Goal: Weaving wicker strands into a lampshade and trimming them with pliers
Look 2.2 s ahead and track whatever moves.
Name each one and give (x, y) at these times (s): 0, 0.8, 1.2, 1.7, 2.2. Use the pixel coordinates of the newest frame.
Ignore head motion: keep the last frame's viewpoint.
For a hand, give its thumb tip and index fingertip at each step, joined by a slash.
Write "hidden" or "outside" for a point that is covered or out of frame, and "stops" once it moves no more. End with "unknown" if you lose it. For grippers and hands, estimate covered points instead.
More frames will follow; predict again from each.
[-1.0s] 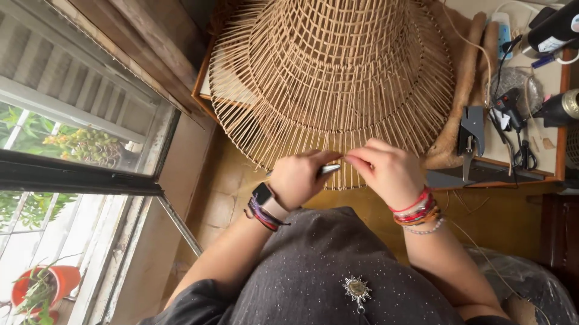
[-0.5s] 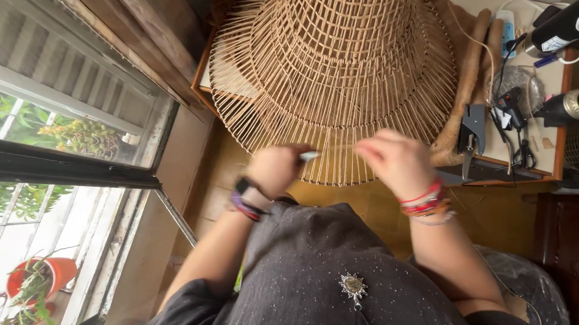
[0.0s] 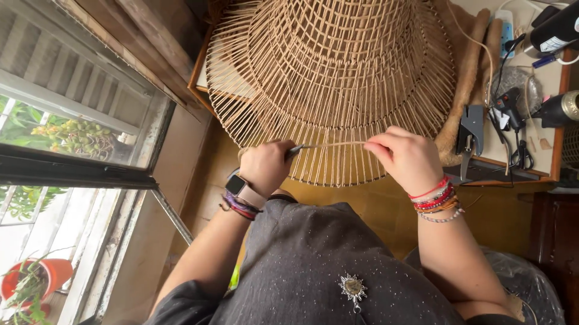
yellow and black pliers: (293, 152) (282, 129) (307, 119) (293, 109) (299, 117)
thin wicker strand: (327, 144) (277, 88) (283, 80) stops
left hand: (294, 156)/(295, 148) (277, 87)/(285, 90) (278, 82)/(277, 81) (281, 86)/(277, 90) (280, 82)/(279, 80)
right hand: (369, 143)/(369, 143) (279, 148)/(276, 136) (308, 142)/(297, 134) (288, 130)/(285, 123) (298, 135)/(289, 128)

